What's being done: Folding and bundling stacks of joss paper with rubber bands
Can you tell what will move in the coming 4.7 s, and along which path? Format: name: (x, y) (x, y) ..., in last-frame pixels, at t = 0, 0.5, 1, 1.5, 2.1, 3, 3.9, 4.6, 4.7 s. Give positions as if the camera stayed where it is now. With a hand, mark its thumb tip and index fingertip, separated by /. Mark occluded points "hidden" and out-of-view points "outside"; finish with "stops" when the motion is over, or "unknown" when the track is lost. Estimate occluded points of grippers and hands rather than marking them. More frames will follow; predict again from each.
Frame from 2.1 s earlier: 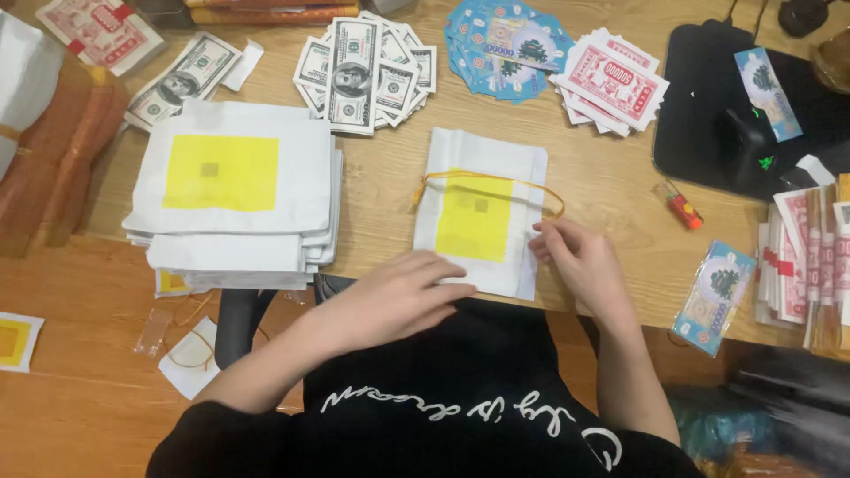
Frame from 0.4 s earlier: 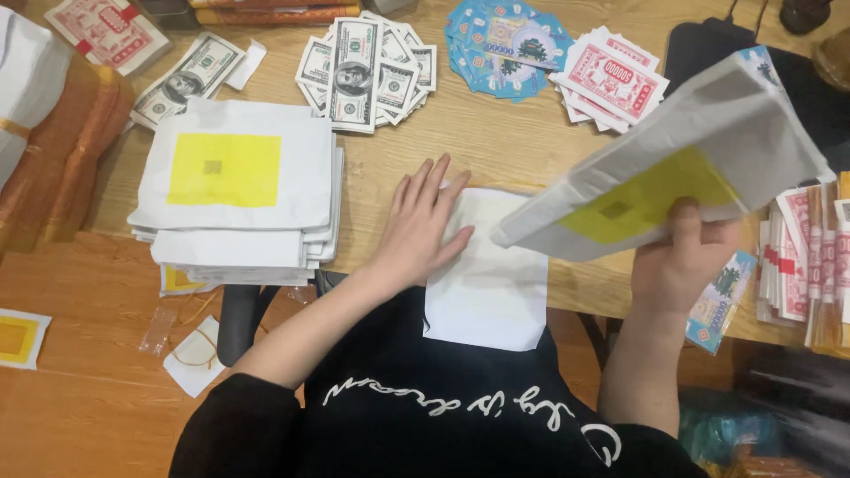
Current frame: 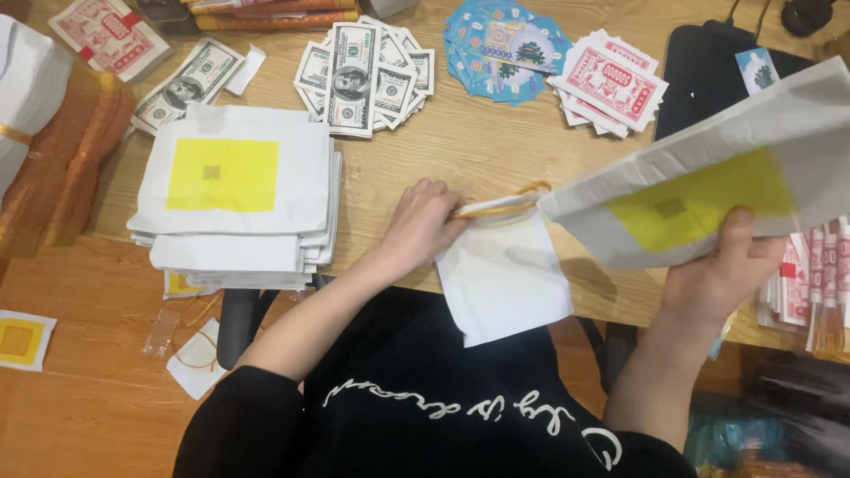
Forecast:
white joss paper stack with yellow square: (697, 186) (687, 187) (659, 207) (615, 219) (516, 242) (496, 188) (475, 198) stops
plain white paper sheet: (505, 275) (194, 410) (206, 405) (224, 389) (179, 408) stops
orange ribbon loop: (498, 203) (186, 392) (181, 360) hidden hidden hidden hidden hidden hidden
left hand: (470, 219)/(460, 215) (165, 425)/(184, 406) (171, 411)/(148, 417) (205, 370)/(214, 370) (487, 266)/(489, 243) (517, 250)/(519, 179) (516, 227)/(497, 188) (510, 220)/(495, 183) (511, 222)/(495, 187)
right hand: (739, 210)/(760, 181) (718, 198)/(734, 172) (694, 210)/(708, 184) (652, 214)/(655, 189) (544, 216)/(549, 183) (524, 232)/(543, 167) (522, 235)/(521, 185) stops

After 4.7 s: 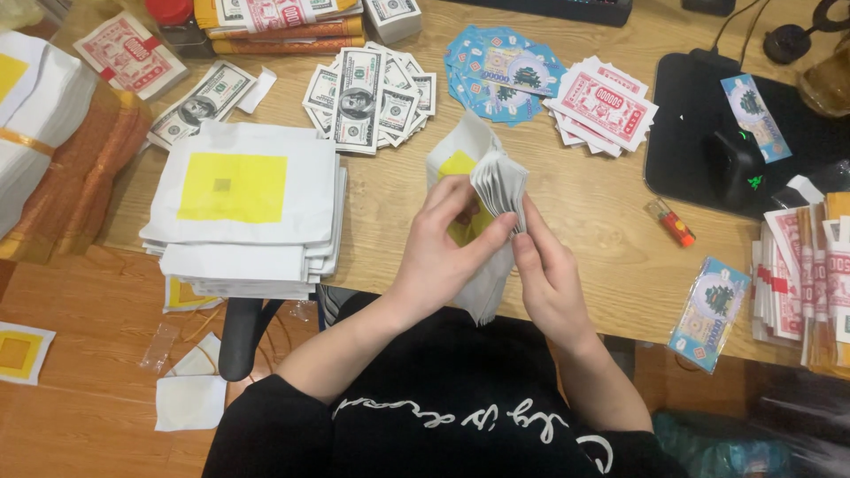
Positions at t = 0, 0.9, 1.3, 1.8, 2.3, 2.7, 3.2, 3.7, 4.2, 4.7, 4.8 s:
white joss paper stack with yellow square: (478, 202) (455, 183) (219, 218) (248, 198) (211, 200) hidden hidden hidden hidden hidden hidden
white joss paper stack with yellow square: hidden (523, 205) (569, 201) (564, 204) (396, 184) (306, 191) (224, 192) (205, 207) stops
large tied bundle of white joss paper: (32, 133) (32, 133) (32, 133) (32, 133) (32, 133) (32, 133) (32, 133) (32, 133) outside outside outside
tied bundle of orange patterned joss paper: (80, 173) (80, 173) (80, 173) (80, 173) (80, 173) (80, 173) (80, 173) (80, 173) (80, 173) outside outside
left hand: (511, 224)/(496, 192) (490, 227)/(489, 213) (134, 170)/(156, 126) (205, 136)/(202, 121) (307, 175)/(388, 171) (254, 177)/(259, 143) (153, 193)/(162, 167) outside outside outside outside
right hand: (524, 235)/(521, 193) (515, 238)/(514, 202) (636, 229)/(636, 207) (631, 208)/(636, 173) (411, 258)/(407, 220) (412, 263)/(413, 219) (466, 231)/(472, 182) (259, 154)/(237, 129) (25, 111)/(29, 107) outside outside

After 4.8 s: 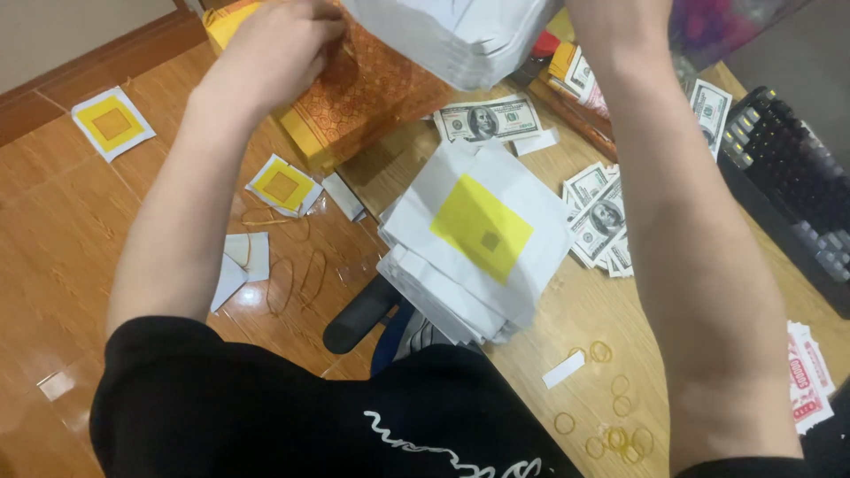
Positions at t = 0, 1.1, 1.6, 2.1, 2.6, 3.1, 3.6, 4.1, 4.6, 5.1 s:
large tied bundle of white joss paper: (445, 27) (479, 47) (361, 67) (526, 154) stops
tied bundle of orange patterned joss paper: (352, 86) hidden hidden (339, 232) (606, 415) (609, 396) (637, 407) (657, 411) (671, 415) (653, 409)
right hand: outside (449, 29)/(446, 33) (401, 43)/(395, 45) (538, 243)/(508, 180) (677, 439)/(725, 394) (662, 415)/(682, 392) (681, 440)/(730, 432) outside/(689, 449) (621, 477)/(638, 462) outside

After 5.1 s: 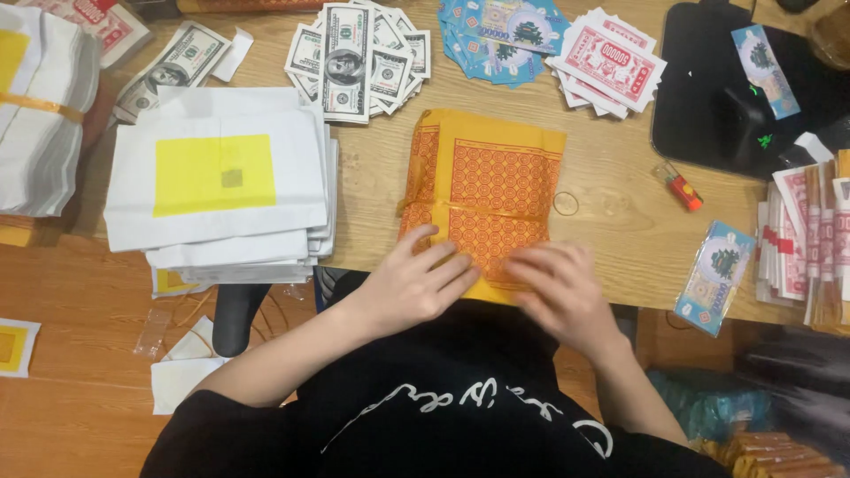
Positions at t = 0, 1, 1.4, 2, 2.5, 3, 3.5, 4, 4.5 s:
tied bundle of orange patterned joss paper: (485, 206) (482, 214) (482, 212) (485, 198) (487, 203) (478, 175) (472, 157) (484, 148) (490, 156)
orange patterned joss paper stack: hidden hidden hidden hidden hidden (501, 230) (508, 252) (500, 257) (510, 276)
left hand: (466, 275)/(477, 275) (494, 296)/(506, 283) (474, 298)/(472, 277) (465, 287)/(426, 217) (462, 284)/(423, 214) (463, 285)/(426, 214) (455, 291)/(429, 216) (457, 287)/(429, 218) (461, 289)/(431, 223)
right hand: (509, 286)/(506, 263) (547, 223)/(550, 219) (491, 304)/(480, 262) (487, 286)/(474, 265) (472, 295)/(464, 273) (485, 315)/(473, 293) (519, 334)/(503, 313) (483, 342)/(469, 322) (508, 364)/(490, 339)

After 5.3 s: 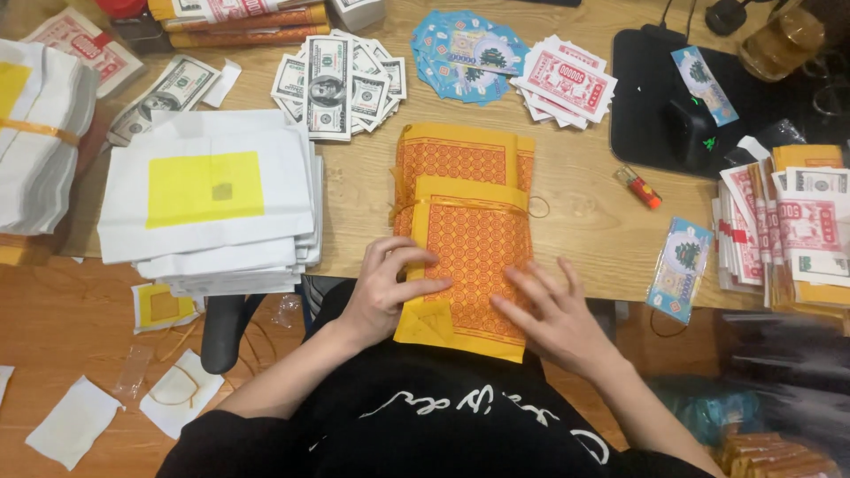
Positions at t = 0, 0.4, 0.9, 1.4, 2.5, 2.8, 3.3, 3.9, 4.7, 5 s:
tied bundle of orange patterned joss paper: (465, 162) (468, 166) (470, 181) (458, 209) stops
orange patterned joss paper stack: (467, 266) (479, 273) (473, 302) (538, 265) (455, 218) (463, 213) (489, 209) (529, 140) (492, 158) (489, 159)
red lighter: (639, 187) (639, 187) (639, 187) (639, 187) (742, 99) (731, 124) stops
left hand: (437, 295)/(446, 285) (443, 290)/(424, 227) (430, 286)/(445, 269) (458, 260)/(459, 239) (421, 191)/(423, 187) (428, 186)/(433, 182) (453, 171)/(447, 166) (543, 206)/(524, 125) (517, 179)/(498, 135) (512, 173)/(493, 140)
right hand: (523, 321)/(492, 299) (521, 339)/(489, 322) (508, 365)/(482, 341) (558, 293)/(573, 250) (741, 110)/(743, 105) (723, 125)/(727, 125) (589, 172)/(568, 150) (530, 203)/(560, 142) (496, 217)/(522, 133) (496, 213)/(520, 131)

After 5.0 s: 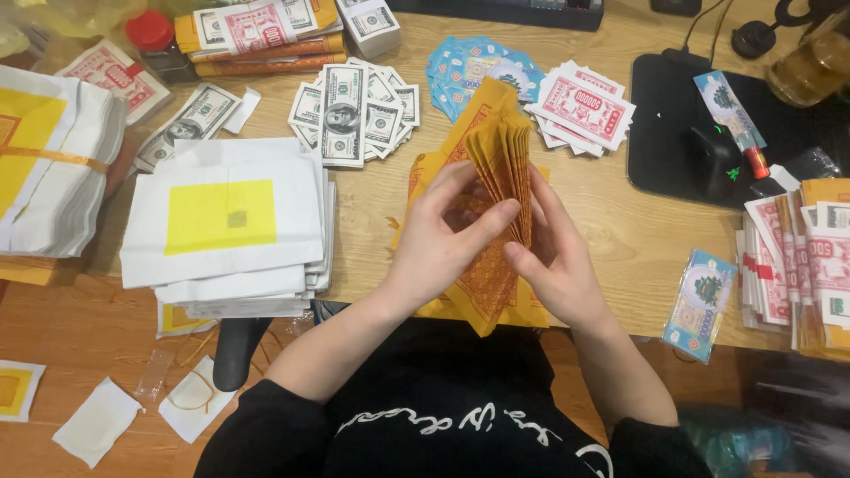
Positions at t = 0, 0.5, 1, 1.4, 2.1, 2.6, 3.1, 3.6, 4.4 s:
orange patterned joss paper stack: (494, 193) (484, 193) (480, 196) (488, 165) (444, 233) (534, 268) (641, 227) (638, 238) (634, 230)
orange patterned joss paper stack: hidden hidden hidden (561, 194) (635, 232) (649, 282) stops
left hand: (516, 210)/(499, 173) (516, 212)/(490, 162) (508, 204)/(493, 192) (505, 225)/(492, 236) (421, 219)/(426, 197) (576, 326)/(616, 314) (476, 276)/(480, 228) (482, 281)/(488, 231) (482, 287)/(491, 240)
right hand: (500, 246)/(526, 164) (511, 229)/(521, 169) (515, 230)/(523, 169) (537, 242)/(573, 185) (693, 211)/(699, 192) (590, 253)/(577, 230) (699, 232)/(694, 225) (699, 233)/(687, 221) (689, 215)/(703, 202)

